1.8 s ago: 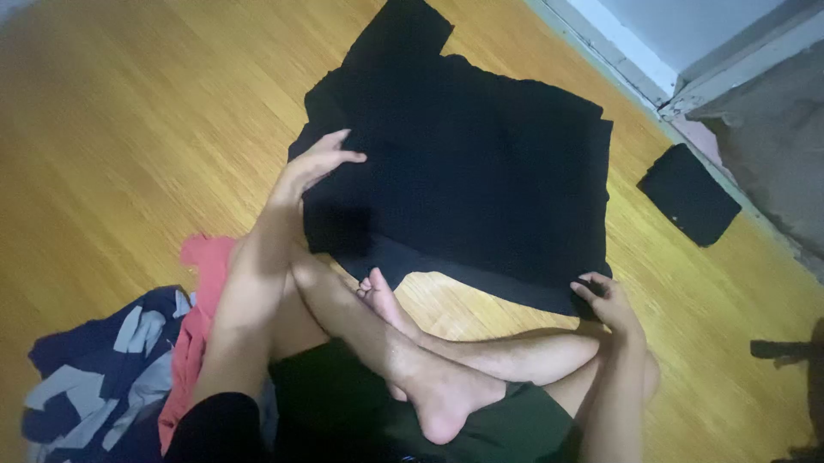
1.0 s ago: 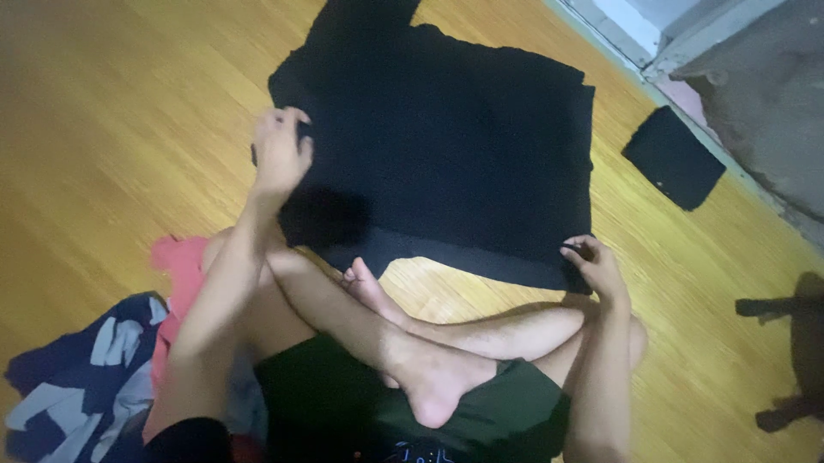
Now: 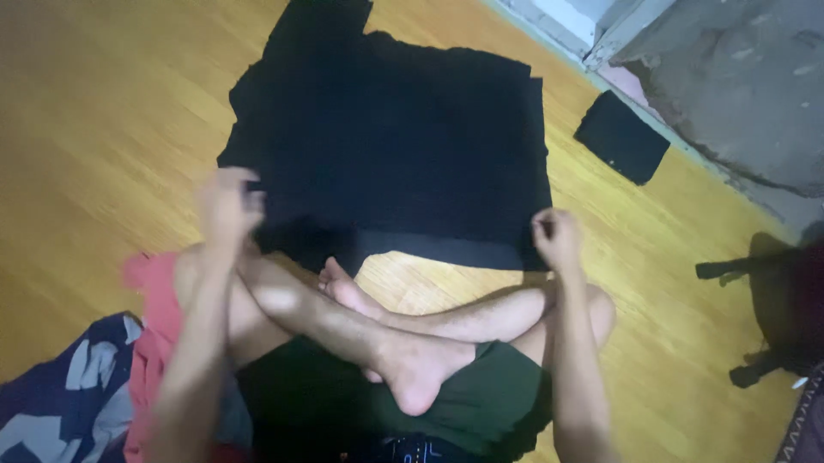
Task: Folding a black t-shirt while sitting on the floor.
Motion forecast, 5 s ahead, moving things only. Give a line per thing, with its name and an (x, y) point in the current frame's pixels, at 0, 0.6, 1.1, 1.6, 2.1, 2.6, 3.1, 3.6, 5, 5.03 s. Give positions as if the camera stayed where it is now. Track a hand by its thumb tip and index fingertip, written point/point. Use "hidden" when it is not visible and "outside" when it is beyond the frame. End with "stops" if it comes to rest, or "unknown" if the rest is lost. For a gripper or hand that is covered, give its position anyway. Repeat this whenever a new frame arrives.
left hand: (263, 193)/(257, 180) (386, 217)/(383, 208) (386, 202)/(380, 200) (387, 204)/(380, 200) (395, 217)/(405, 205) (408, 235)/(416, 211) (413, 235)/(419, 205) (371, 239)/(362, 206) (245, 218)/(231, 212) (244, 216)/(232, 208)
right hand: (535, 223)/(537, 222) (456, 233)/(462, 229) (483, 216)/(498, 216) (520, 206)/(531, 207) (526, 209)/(535, 197) (405, 232)/(411, 200) (503, 221)/(528, 195) (475, 237)/(483, 208) stops

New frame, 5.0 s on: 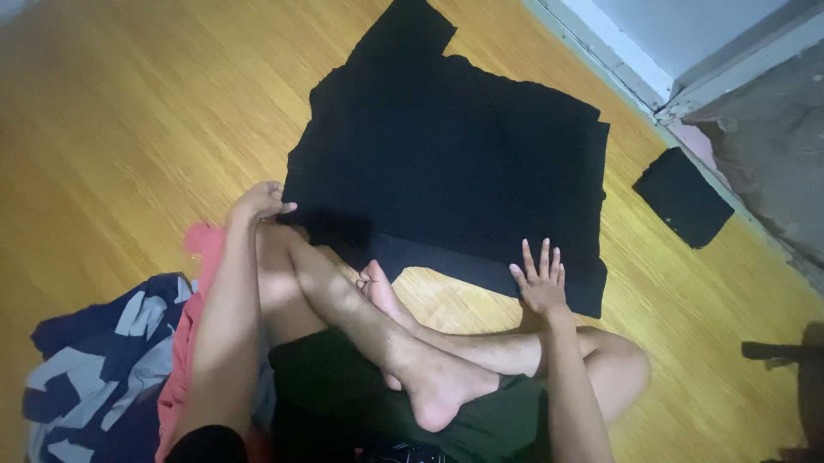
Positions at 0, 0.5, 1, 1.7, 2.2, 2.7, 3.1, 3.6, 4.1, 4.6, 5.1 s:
left hand: (297, 208)/(287, 198) (294, 209)/(297, 199) (398, 251)/(408, 219) (391, 240)/(388, 213) (343, 212)/(329, 177) (296, 199)/(277, 201) (296, 213)/(284, 189) (297, 207)/(287, 202) (296, 198)/(287, 192) (322, 150)/(313, 144) (343, 141)/(338, 123)
right hand: (512, 268)/(525, 241) (515, 265)/(526, 239) (420, 271)/(433, 236) (548, 267)/(572, 250) (485, 262)/(490, 236) stops

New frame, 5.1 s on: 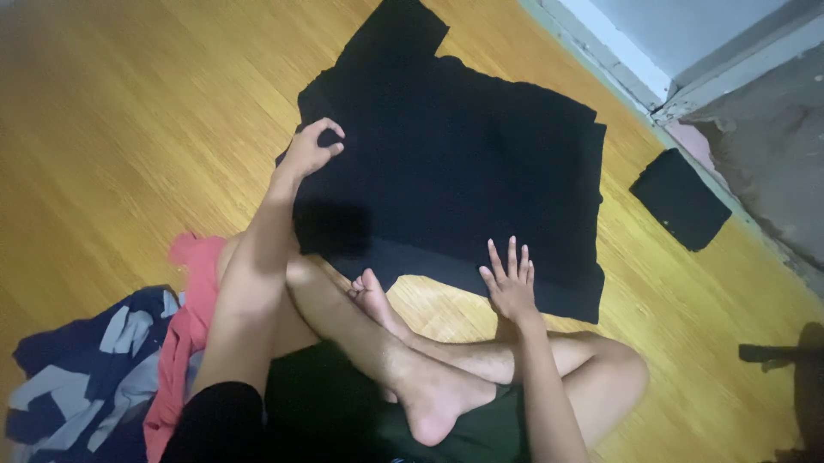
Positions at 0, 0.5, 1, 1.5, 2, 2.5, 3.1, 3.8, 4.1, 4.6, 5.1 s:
left hand: (340, 144)/(335, 125) (290, 195)/(274, 203) (291, 200)/(282, 197) (292, 208)/(278, 201) (299, 199)/(285, 188) (375, 241)/(373, 202) (371, 231)/(364, 196) (319, 196)/(306, 160) (335, 168)/(329, 139) (370, 94)/(364, 70) (372, 96)/(357, 60)
right hand: (483, 269)/(491, 242) (483, 268)/(491, 241) (487, 270)/(493, 242) (489, 269)/(493, 241) (479, 259)/(497, 235) (379, 260)/(389, 226) (517, 274)/(544, 249) (497, 270)/(510, 243) (503, 246)/(521, 226) (399, 94)/(405, 69) (392, 48)/(395, 20)

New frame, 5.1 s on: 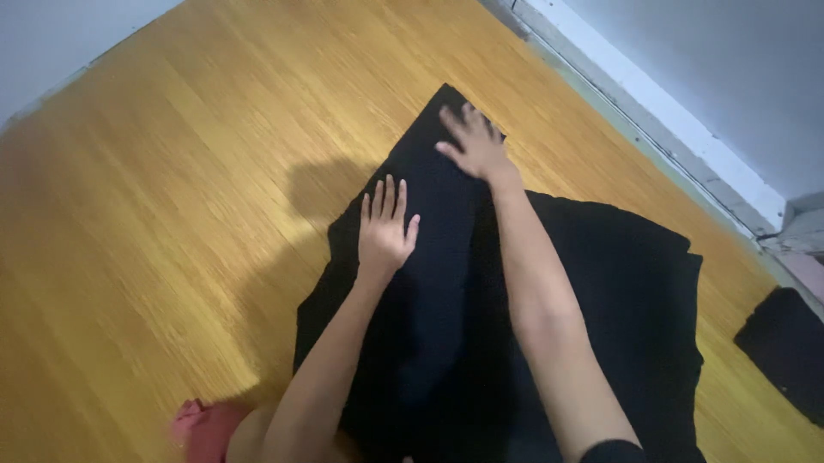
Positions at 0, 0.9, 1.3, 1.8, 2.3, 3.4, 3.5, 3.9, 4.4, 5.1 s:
black t-shirt: (496, 322) (493, 347) (494, 346) (498, 354) (499, 348) (484, 331) (471, 332) (470, 331) (475, 331) (476, 334)
left hand: (419, 216)/(403, 180) (426, 226)/(418, 193) (419, 227)/(416, 207) (362, 198)/(380, 194) (373, 189)/(368, 180) (487, 253)/(484, 231) (486, 247)/(484, 225) (463, 226)/(468, 216) (484, 235)/(481, 217) (503, 226)/(500, 218)
right hand: (438, 151)/(441, 120) (425, 117)/(431, 101) (391, 268)/(377, 249) (413, 302)/(395, 281) (412, 325)/(396, 312) (646, 221)/(653, 203) (649, 219)/(654, 201) (641, 229)/(656, 211) (662, 241)/(666, 227) (645, 229)/(655, 218)

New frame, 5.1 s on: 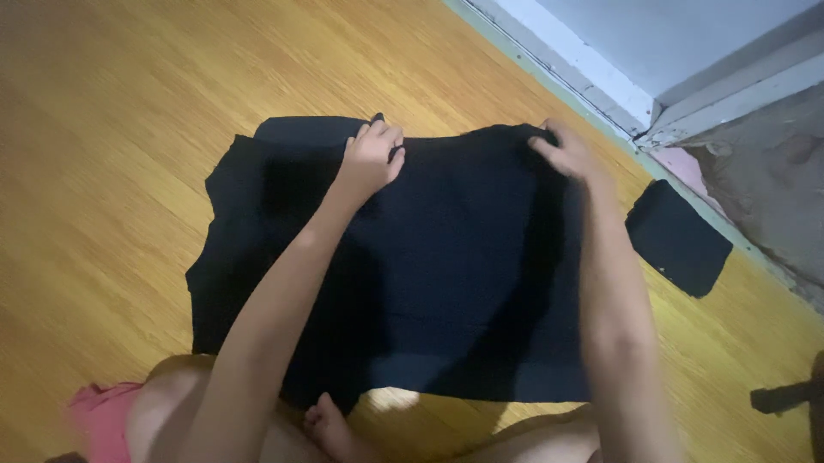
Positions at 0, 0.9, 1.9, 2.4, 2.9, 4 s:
left hand: (403, 154)/(398, 146) (395, 145)/(389, 135) (391, 144)/(395, 130) (375, 141)/(380, 140) (376, 159)/(373, 157) (350, 165)/(343, 145)
right hand: (534, 143)/(543, 133) (565, 163)/(571, 153) (573, 167)/(573, 151) (570, 182)/(565, 173) (567, 198)/(559, 192) (561, 163)/(570, 162)

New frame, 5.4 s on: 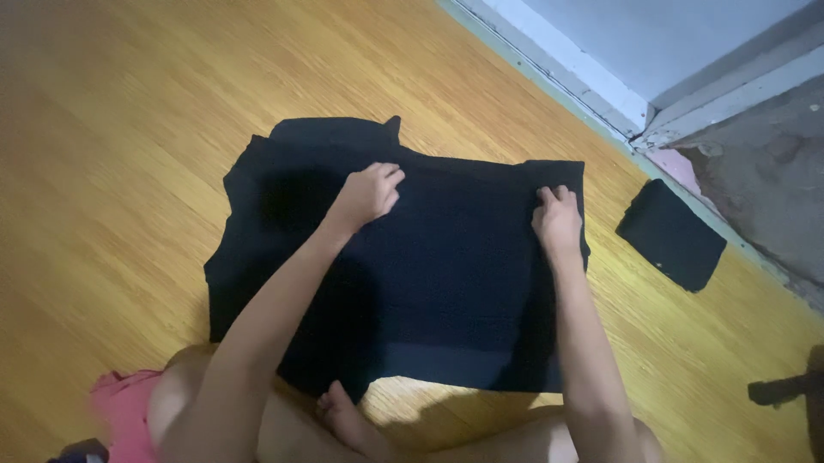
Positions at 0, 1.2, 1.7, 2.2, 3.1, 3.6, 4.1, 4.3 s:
black t-shirt: (402, 264) (404, 263) (415, 260) (419, 263) (425, 264) (414, 263) (415, 266) (411, 259)
left hand: (393, 185)/(399, 175) (365, 179)/(369, 155) (334, 173)/(309, 138) (287, 146)/(264, 139) (280, 155)/(282, 142) (265, 146)/(266, 135) (272, 151)/(268, 143) (313, 185)/(302, 159)
right hand: (542, 205)/(539, 189) (498, 181)/(509, 153) (524, 186)/(549, 159) (436, 196)/(454, 156) (308, 256)/(317, 211) (314, 284)/(307, 271) (370, 250)/(375, 239) (366, 233)/(375, 234)

